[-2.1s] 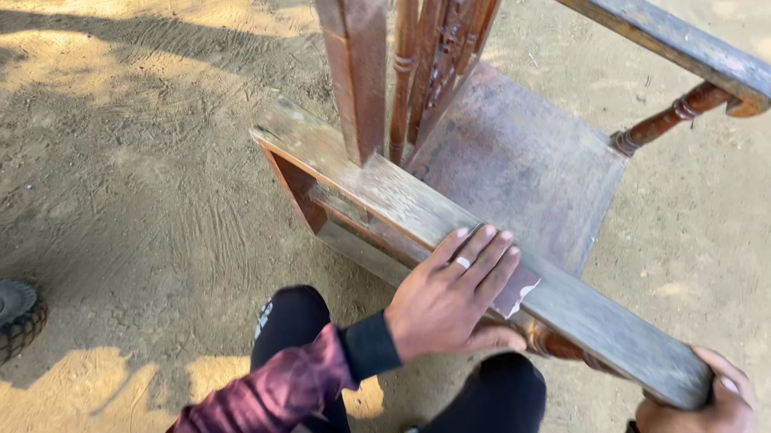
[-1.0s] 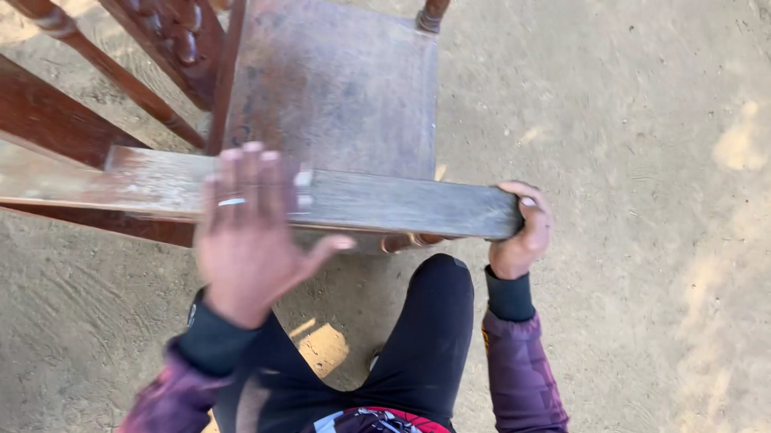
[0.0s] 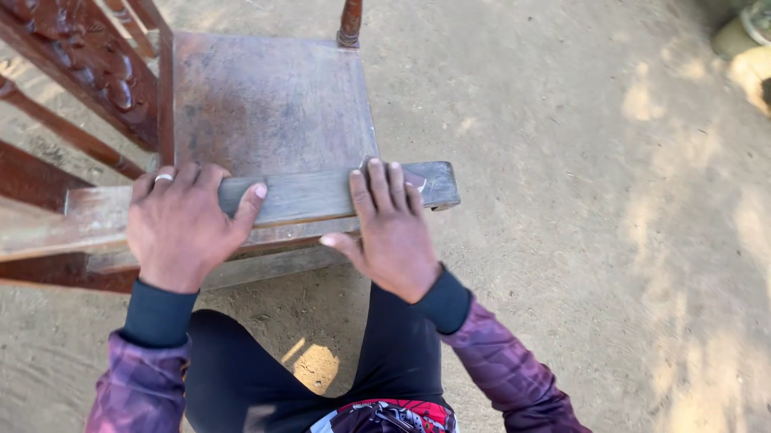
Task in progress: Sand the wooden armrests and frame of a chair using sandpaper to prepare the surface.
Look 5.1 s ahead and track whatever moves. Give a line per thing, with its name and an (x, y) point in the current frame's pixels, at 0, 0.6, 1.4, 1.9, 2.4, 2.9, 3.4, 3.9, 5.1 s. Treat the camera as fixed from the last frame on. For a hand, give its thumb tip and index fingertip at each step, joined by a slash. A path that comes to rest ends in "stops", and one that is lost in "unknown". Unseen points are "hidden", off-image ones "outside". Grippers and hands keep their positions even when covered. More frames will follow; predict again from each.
brown sandpaper piece: (395, 183) (307, 185) (393, 160) (316, 192) (331, 188) (389, 177) (411, 182) (363, 180) (376, 179)
left hand: (256, 184)/(213, 186) (230, 178)/(196, 167) (238, 173)/(204, 157) (242, 178)/(214, 169) (225, 183)/(216, 170) (225, 181)/(206, 168) (218, 180)/(195, 178) (211, 175)/(200, 171) (189, 166)/(191, 176)
right hand: (325, 238)/(359, 170) (233, 267)/(284, 183) (342, 192)/(382, 157) (235, 262)/(285, 177) (270, 247)/(300, 178) (325, 219)/(356, 159) (363, 210)/(394, 162) (310, 232)/(317, 217) (334, 217)/(351, 163)

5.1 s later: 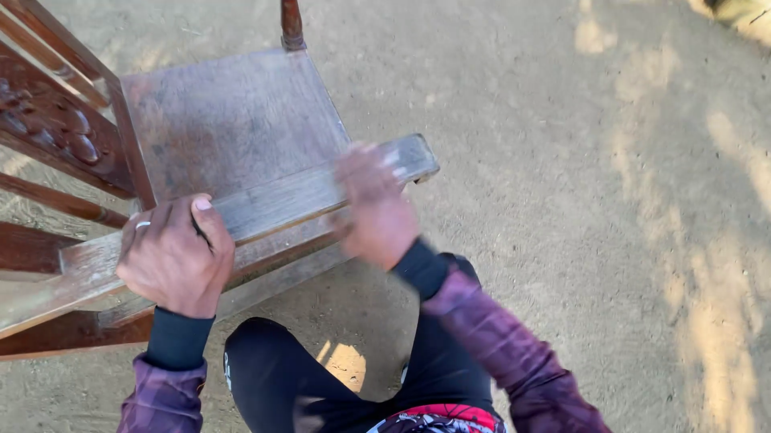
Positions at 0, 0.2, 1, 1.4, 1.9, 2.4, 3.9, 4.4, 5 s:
brown sandpaper piece: (371, 168) (379, 165) (335, 205) (423, 163) (443, 158) (432, 144) (422, 168) (443, 152) (453, 166)
left hand: (198, 197)/(201, 206) (202, 193)/(204, 206) (206, 208)/(209, 211) (201, 211)/(207, 210) (193, 200)/(192, 213) (171, 211)/(174, 213) (308, 202)/(269, 170) (395, 214)/(331, 154) (364, 210)/(341, 157)
right hand: (340, 214)/(344, 159) (334, 225)/(339, 159) (308, 252)/(314, 192) (364, 228)/(382, 156) (382, 208)/(408, 148) (372, 186)/(416, 127) (363, 227)/(400, 159) (412, 190)/(440, 141) (427, 224)/(443, 156)

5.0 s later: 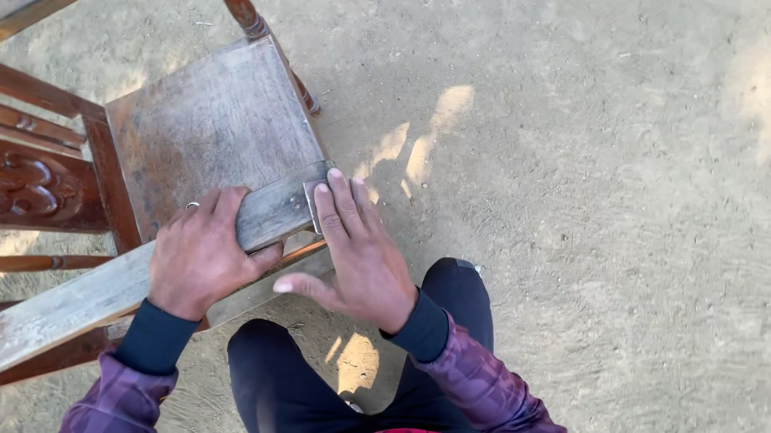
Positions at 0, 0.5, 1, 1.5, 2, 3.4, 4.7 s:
brown sandpaper piece: (328, 202) (328, 186) (331, 181) (342, 186) (356, 177) (374, 174) (363, 188)
left hand: (275, 246)/(238, 193) (296, 252)/(238, 197) (279, 229)/(240, 190) (283, 249)/(242, 197) (284, 246)/(244, 192) (288, 249)/(249, 197) (279, 249)/(244, 193)
right hand: (281, 289)/(321, 188) (265, 247)/(314, 166) (265, 242)/(315, 158) (307, 254)/(344, 166) (354, 194)/(357, 154) (373, 185)/(358, 156) (367, 212)/(369, 172)

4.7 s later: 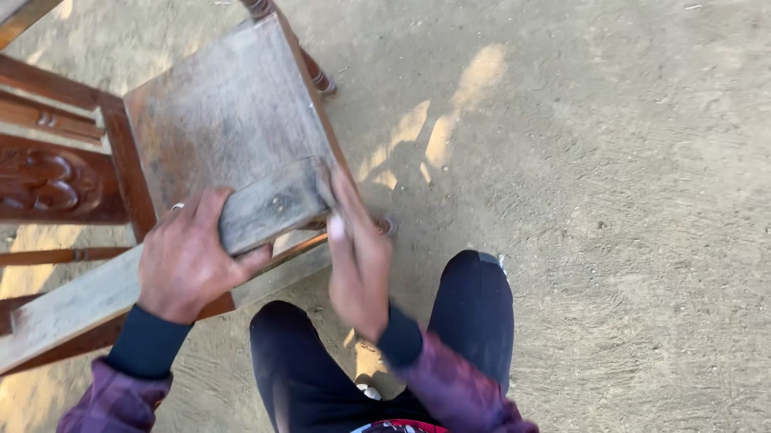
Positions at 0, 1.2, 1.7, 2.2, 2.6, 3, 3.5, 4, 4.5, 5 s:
brown sandpaper piece: (330, 192) (305, 192) (300, 207) (295, 216) (284, 155) (315, 195) (314, 165) (346, 196) (285, 211) (254, 183)
left hand: (268, 250)/(228, 195) (265, 247)/(228, 196) (261, 251)/(223, 199) (266, 254)/(225, 199) (265, 255)/(220, 199) (267, 255)/(222, 201) (259, 252)/(213, 202) (254, 249)/(216, 200) (258, 251)/(214, 204) (257, 250)/(207, 204)
right hand: (334, 220)/(337, 174) (295, 217)/(312, 167) (309, 240)/(311, 181) (297, 244)/(303, 191) (291, 194)/(290, 149) (318, 213)/(313, 165) (315, 185)/(305, 151) (357, 221)/(349, 228) (289, 244)/(291, 189) (239, 221)/(239, 170)

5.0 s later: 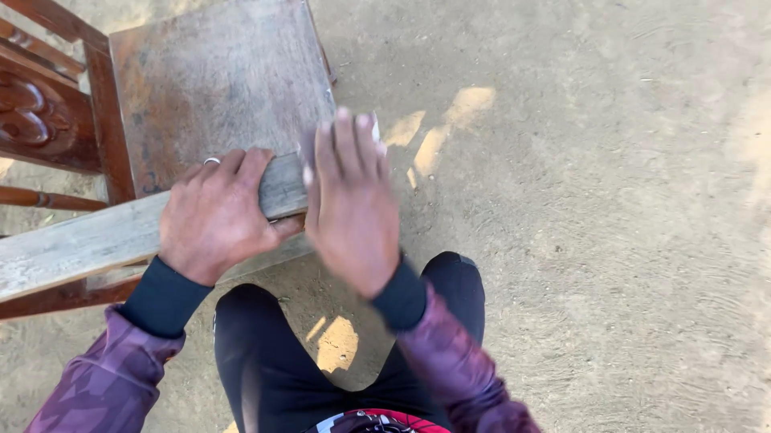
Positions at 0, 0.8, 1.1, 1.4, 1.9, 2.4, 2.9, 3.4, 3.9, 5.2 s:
brown sandpaper piece: (337, 142) (320, 169) (317, 168) (302, 190) (322, 158) (399, 116) (449, 159) (303, 201) (285, 186) (59, 270)
left hand: (297, 213)/(258, 157) (288, 220)/(248, 155) (285, 222)/(249, 158) (288, 218)/(247, 154) (295, 218)/(248, 147) (296, 221)/(250, 153) (305, 222)/(267, 145) (296, 225)/(260, 158) (139, 269)/(67, 221) (147, 268)/(65, 230)
right hand: (313, 176)/(325, 126) (296, 186)/(308, 140) (290, 190)/(304, 147) (275, 215)/(287, 167) (294, 183)/(311, 139) (396, 118)/(391, 137) (468, 182)/(456, 166) (286, 251)/(283, 205) (245, 244)/(259, 155) (251, 144)/(269, 138)

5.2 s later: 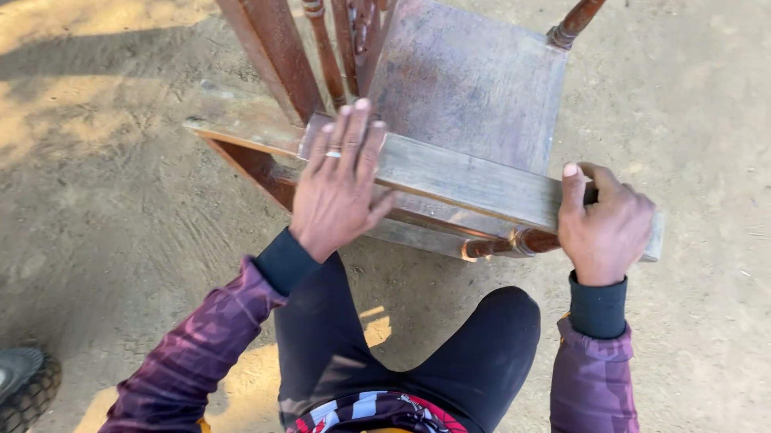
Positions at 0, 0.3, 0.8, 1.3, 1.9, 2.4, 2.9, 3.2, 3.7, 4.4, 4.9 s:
brown sandpaper piece: (337, 143) (486, 189) (464, 183) (375, 165) (379, 155) (397, 151) (423, 180) (582, 227) (557, 224) (499, 200) (559, 223)
left hand: (397, 188)/(373, 120) (504, 221)/(508, 176) (487, 221)/(480, 159) (401, 189)/(389, 134) (416, 179)/(391, 133) (421, 186)/(419, 126) (444, 214)/(447, 160) (584, 270)/(617, 217) (556, 270)/(587, 216) (513, 226)/(528, 171) (568, 256)/(587, 201)
right hand: (577, 167)/(585, 170) (587, 155)/(574, 165) (598, 164)/(578, 162) (600, 175)/(576, 177) (683, 183)/(652, 168) (721, 191)/(635, 193) (672, 186)/(618, 193) (676, 185)/(624, 191) (698, 192)/(627, 191) (733, 209)/(637, 209) (721, 209)/(635, 211)

